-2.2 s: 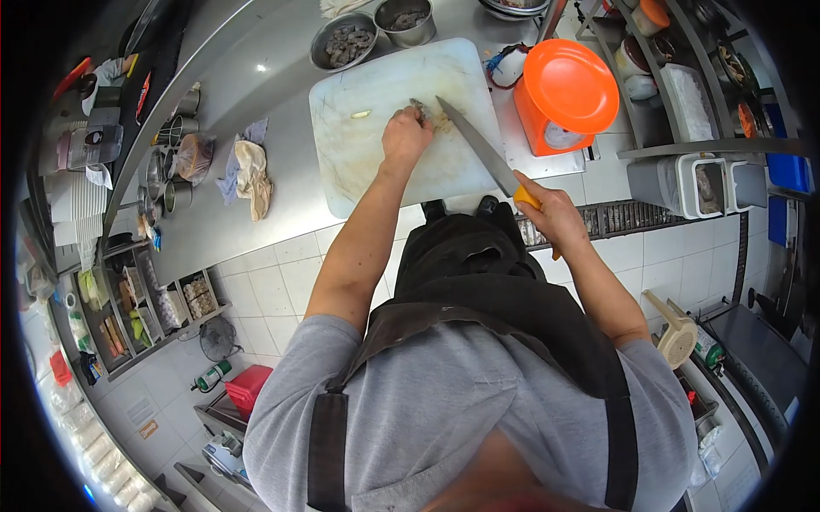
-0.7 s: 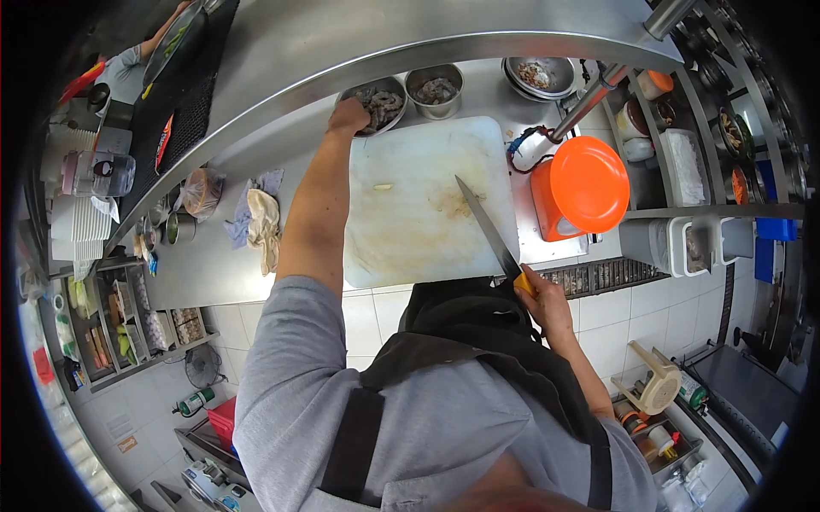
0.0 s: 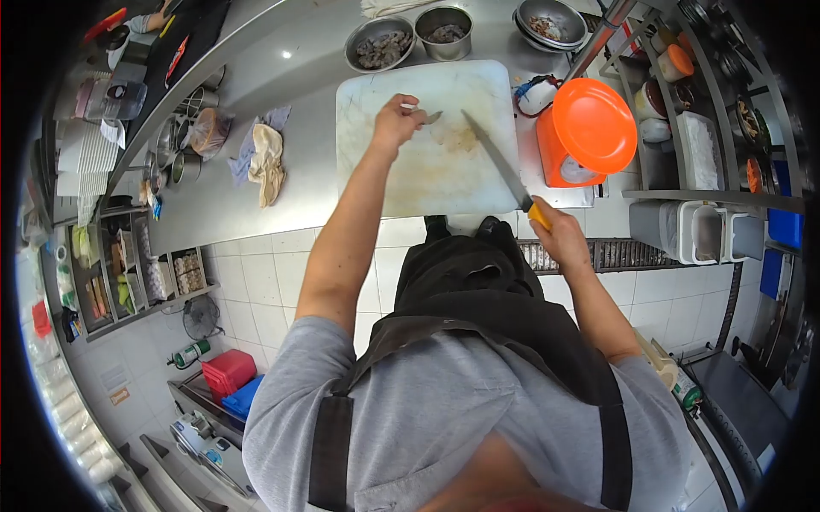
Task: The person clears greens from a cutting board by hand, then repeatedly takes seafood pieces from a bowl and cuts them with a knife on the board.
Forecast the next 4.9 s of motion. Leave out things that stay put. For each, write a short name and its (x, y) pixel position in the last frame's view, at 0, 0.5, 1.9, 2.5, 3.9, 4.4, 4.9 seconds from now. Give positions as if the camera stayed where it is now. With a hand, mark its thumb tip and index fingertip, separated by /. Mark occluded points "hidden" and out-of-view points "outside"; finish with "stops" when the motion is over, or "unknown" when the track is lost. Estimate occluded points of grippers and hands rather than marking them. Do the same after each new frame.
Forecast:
large knife with yellow handle: (504, 168) (496, 182) (492, 193) (496, 194) (495, 186) (491, 178) (485, 179)
raw grey shrimp: (429, 118) (446, 131) (449, 137) (448, 139) (437, 134) (405, 64) hidden
left hand: (425, 113)/(417, 108) (442, 140)/(444, 129) (450, 141)/(446, 137) (446, 141)/(444, 141) (431, 140)/(430, 130) (398, 70)/(404, 61) (378, 39)/(380, 35)
right hand: (532, 224)/(532, 198) (512, 224)/(515, 195) (506, 233)/(505, 202) (514, 234)/(517, 202) (517, 229)/(516, 196) (517, 228)/(518, 196) (509, 234)/(512, 201)

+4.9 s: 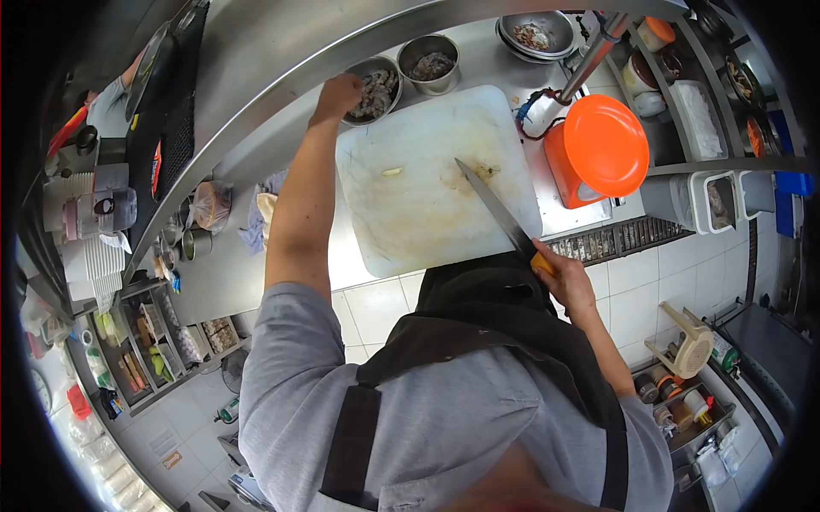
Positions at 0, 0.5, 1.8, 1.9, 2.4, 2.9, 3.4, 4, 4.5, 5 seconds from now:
large knife with yellow handle: (505, 220) (508, 221) (511, 216) (511, 217) (513, 229) (502, 217) (511, 212) (518, 211) (524, 212) (526, 209)
raw grey shrimp: hidden hidden (463, 175) (463, 176) (463, 170) (462, 171) (464, 170) (465, 168) (467, 171) (440, 155)
left hand: (361, 85)/(362, 79) (371, 95)/(376, 82) (458, 174)/(456, 164) (458, 174)/(457, 163) (458, 172)/(458, 164) (460, 172)/(457, 168) (460, 173)/(456, 166) (460, 172)/(456, 164) (459, 165)/(452, 166) (437, 152)/(430, 152)
right hand: (538, 271)/(536, 239) (541, 274)/(537, 242) (529, 252)/(527, 221) (529, 255)/(527, 223) (532, 267)/(528, 235) (515, 252)/(514, 221) (524, 248)/(526, 217) (536, 246)/(534, 215) (545, 250)/(542, 220) (549, 250)/(548, 218)

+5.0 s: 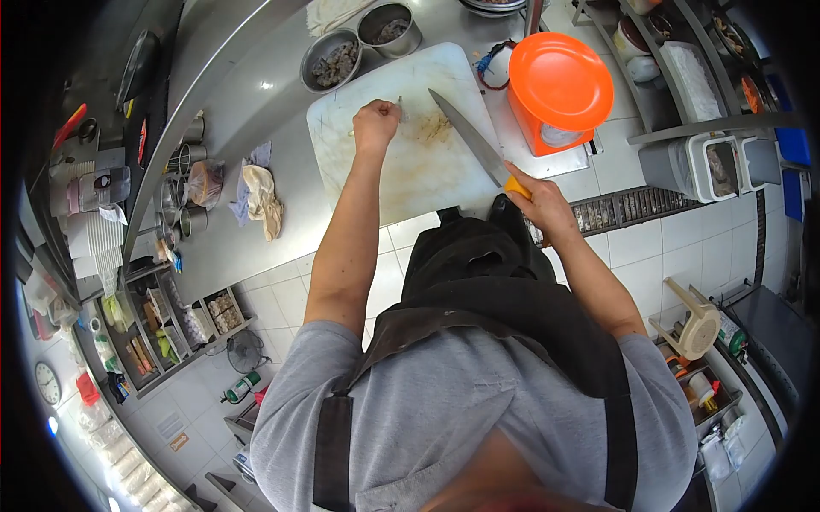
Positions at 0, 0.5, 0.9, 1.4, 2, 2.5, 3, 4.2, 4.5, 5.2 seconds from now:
large knife with yellow handle: (484, 154) (481, 153) (475, 146) (477, 145) (468, 158) (478, 171) (473, 165) (476, 162) (475, 164) (456, 155)
shallow steel bowl of shrimp: (332, 61) (332, 61) (332, 60) (310, 118) (306, 127) stops
raw grey shrimp: hidden hidden hidden hidden hidden hidden hidden (379, 120) (413, 129) (415, 132)
left hand: (396, 107)/(391, 109) (333, 36)/(326, 29) (318, 85)/(320, 90) (292, 146)/(290, 146) (360, 138)/(360, 132) (414, 22)/(414, 16) (318, 61)/(323, 52) (376, 123)/(374, 118) (409, 138)/(408, 126) (414, 135)/(412, 129)
right hand: (512, 196)/(508, 162) (510, 198)/(506, 164) (508, 198)/(506, 163) (513, 194)/(512, 161) (511, 203)/(509, 176) (519, 216)/(515, 188) (520, 211)/(514, 184) (508, 200)/(504, 167) (502, 202)/(498, 174) (478, 192)/(474, 160)

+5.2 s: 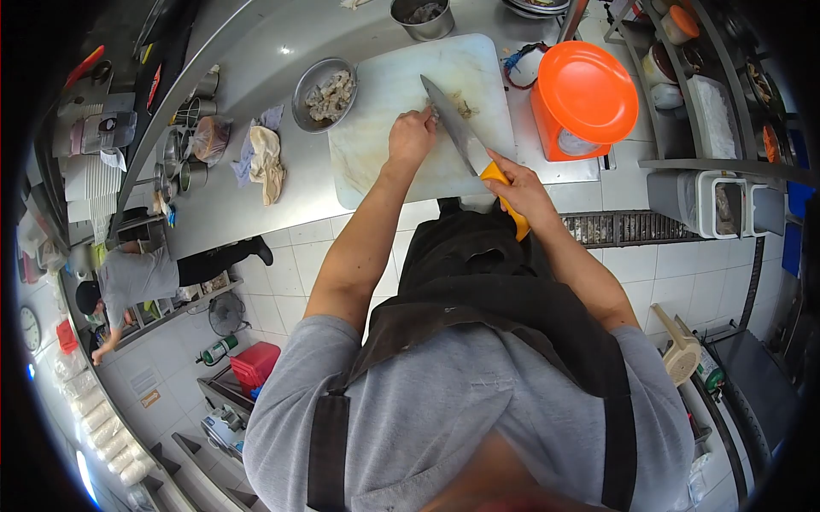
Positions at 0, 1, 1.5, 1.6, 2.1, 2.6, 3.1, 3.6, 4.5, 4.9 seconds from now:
large knife with yellow handle: (470, 146) (479, 162) (487, 159) (484, 162) (489, 153) (490, 151) (490, 149) (489, 150) (475, 150) (485, 173)
raw grey shrimp: hidden hidden hidden hidden hidden hidden hidden (363, 84) (436, 113) (437, 114)
left hand: (431, 120)/(429, 113) (431, 120)/(430, 120) (432, 120)/(430, 121) (432, 120)/(431, 121) (437, 117)/(428, 110) (367, 1)/outside (330, 92)/(332, 85) (367, 92)/(363, 88) (434, 118)/(435, 110) (436, 117)/(433, 109)
right hand: (487, 186)/(487, 153) (498, 202)/(496, 170) (509, 203)/(508, 170) (509, 203)/(507, 170) (515, 196)/(511, 163) (517, 199)/(517, 166) (517, 199)/(518, 165) (514, 200)/(516, 167) (491, 188)/(492, 158) (505, 213)/(504, 180)

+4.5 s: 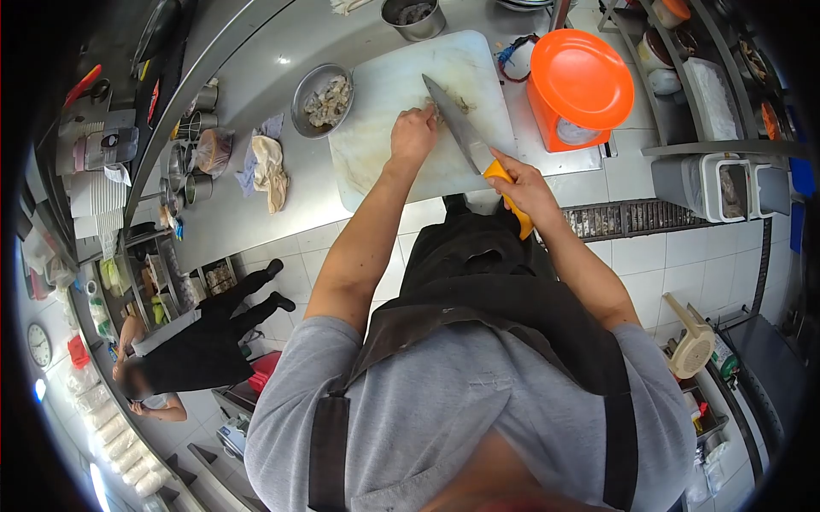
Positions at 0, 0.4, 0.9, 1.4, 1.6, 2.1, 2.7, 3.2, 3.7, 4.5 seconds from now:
large knife with yellow handle: (474, 145) (485, 168) (478, 157) (489, 148) (486, 147) (488, 149) (482, 147) (483, 148) (482, 150) (469, 150)
raw grey shrimp: (433, 111) (434, 112) (436, 115) (439, 111) (438, 108) (411, 105) hidden hidden hidden hidden
raw grey shrimp: hidden hidden hidden hidden hidden hidden hidden hidden (399, 96) (425, 117)
left hand: (431, 117)/(432, 109) (434, 115)/(430, 108) (433, 115)/(433, 113) (433, 114)/(428, 110) (438, 111)/(428, 107) (412, 111)/(405, 97) (316, 36)/(316, 32) (339, 90)/(335, 85) (392, 102)/(391, 95) (422, 121)/(424, 113)
right hand: (492, 182)/(492, 152) (508, 206)/(505, 174) (500, 194)/(497, 164) (513, 193)/(511, 161) (512, 192)/(511, 159) (517, 190)/(511, 157) (514, 194)/(511, 161) (513, 192)/(510, 159) (509, 196)/(509, 163) (489, 185)/(486, 155)

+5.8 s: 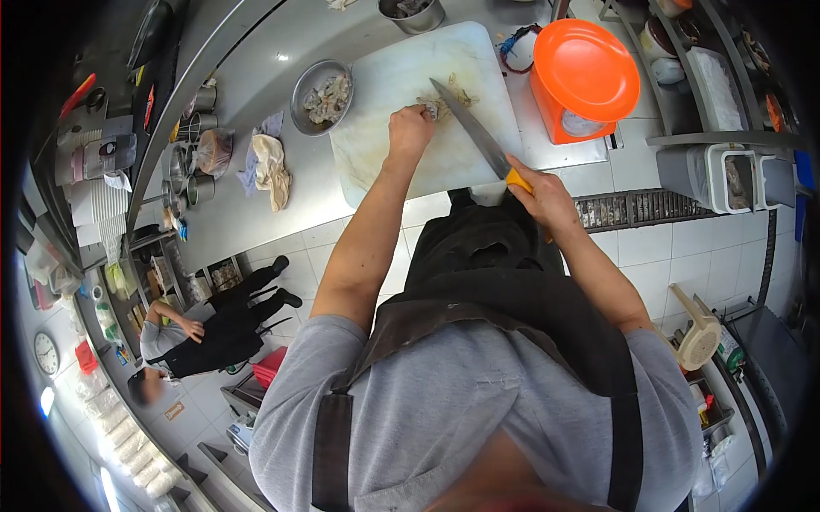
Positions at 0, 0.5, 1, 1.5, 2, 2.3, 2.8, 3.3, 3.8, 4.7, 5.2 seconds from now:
large knife with yellow handle: (486, 145) (486, 153) (488, 159) (497, 136) (497, 146) (504, 144) (489, 146) (485, 145) (484, 145) (485, 146) (475, 145)
raw grey shrimp: (429, 109) (430, 109) (430, 108) (434, 105) (448, 99) (428, 108) (402, 105) hidden hidden hidden hidden
left hand: (426, 112)/(424, 108) (431, 110)/(423, 105) (430, 111)/(423, 105) (431, 109)/(421, 105) (451, 102)/(436, 97) (423, 117)/(420, 102) (400, 110)/(402, 100) (331, 17)/(327, 7) (338, 91)/(331, 91) (419, 109)/(423, 98) (425, 115)/(425, 108)
right hand: (511, 188)/(508, 154) (514, 197)/(510, 162) (520, 202)/(513, 168) (528, 183)/(520, 149) (528, 190)/(523, 156) (532, 189)/(528, 154) (522, 187)/(514, 154) (518, 191)/(512, 155) (518, 189)/(512, 155) (516, 191)/(512, 158) (500, 184)/(497, 153)

